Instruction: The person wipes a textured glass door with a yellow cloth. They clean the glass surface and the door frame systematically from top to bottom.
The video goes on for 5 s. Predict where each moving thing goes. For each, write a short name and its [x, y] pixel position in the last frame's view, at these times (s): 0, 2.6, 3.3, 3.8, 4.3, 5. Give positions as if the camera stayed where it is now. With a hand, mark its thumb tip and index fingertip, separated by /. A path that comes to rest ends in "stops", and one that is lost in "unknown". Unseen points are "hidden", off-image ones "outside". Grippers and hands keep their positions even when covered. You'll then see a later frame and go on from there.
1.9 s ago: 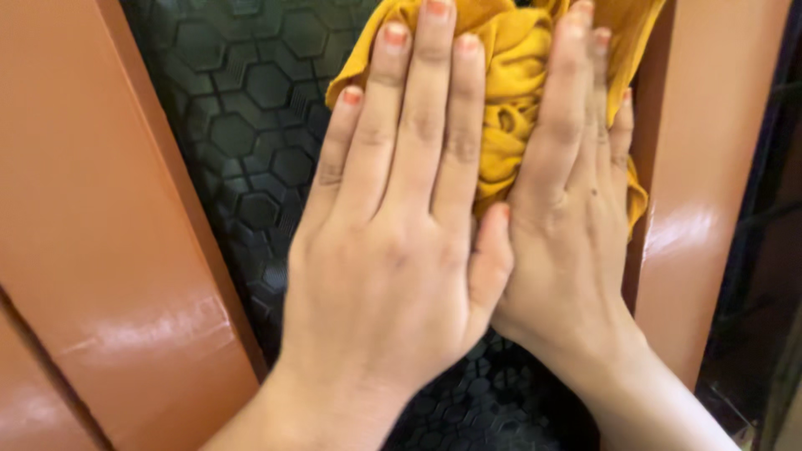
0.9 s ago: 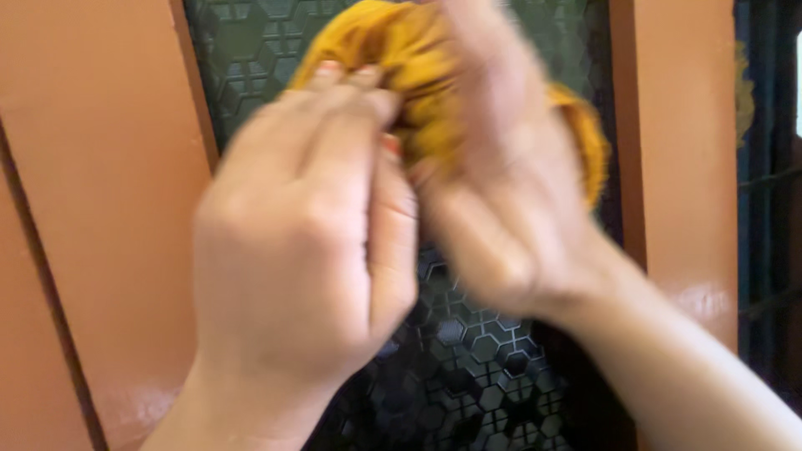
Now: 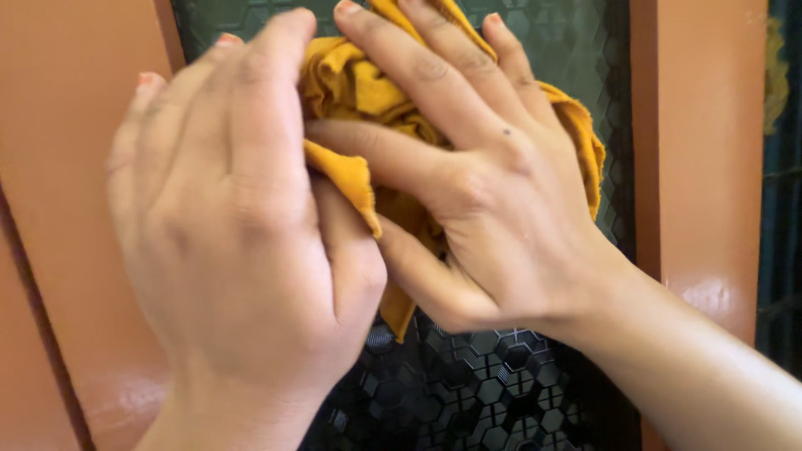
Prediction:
yellow cloth: [407, 125] hidden hidden [608, 160] [619, 162] [630, 165]
left hand: [317, 175]/[289, 52] [281, 195]/[279, 93] [492, 153]/[506, 111] [528, 223]/[511, 224] [508, 199]/[523, 124] [523, 233]/[536, 134]

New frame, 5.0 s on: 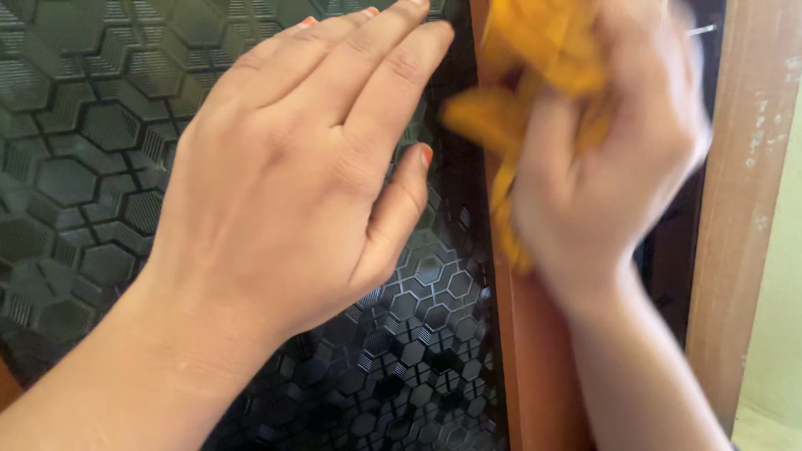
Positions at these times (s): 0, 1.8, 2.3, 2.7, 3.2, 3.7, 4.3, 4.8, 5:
yellow cloth: [545, 81] [332, 32] [115, 39] [67, 98] [22, 74] outside [10, 192] [54, 61] outside
left hand: [415, 154]/[423, 27] [183, 98]/outside [150, 149]/outside outside outside outside outside outside outside
right hand: [571, 93]/[572, 33] outside [140, 69]/outside [173, 154]/[51, 43] [91, 136]/[76, 110] outside/[10, 127] [82, 229]/[36, 195] [37, 104]/outside outside

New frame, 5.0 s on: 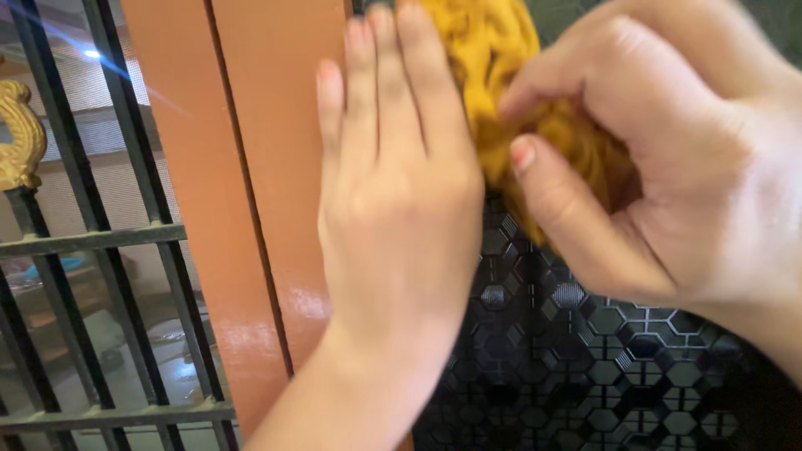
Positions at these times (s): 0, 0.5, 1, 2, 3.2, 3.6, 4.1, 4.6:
yellow cloth: [520, 106] [512, 83] [508, 101] [509, 153] hidden [701, 66] outside outside
left hand: [441, 114]/[403, 16] [434, 86]/outside [442, 114]/[424, 14] [396, 186]/[372, 51] [420, 189]/[436, 48] [587, 52]/outside outside outside
right hand: [535, 133]/[535, 97] [514, 149]/[506, 72] [501, 171]/[499, 99] [485, 158]/[440, 64] unknown

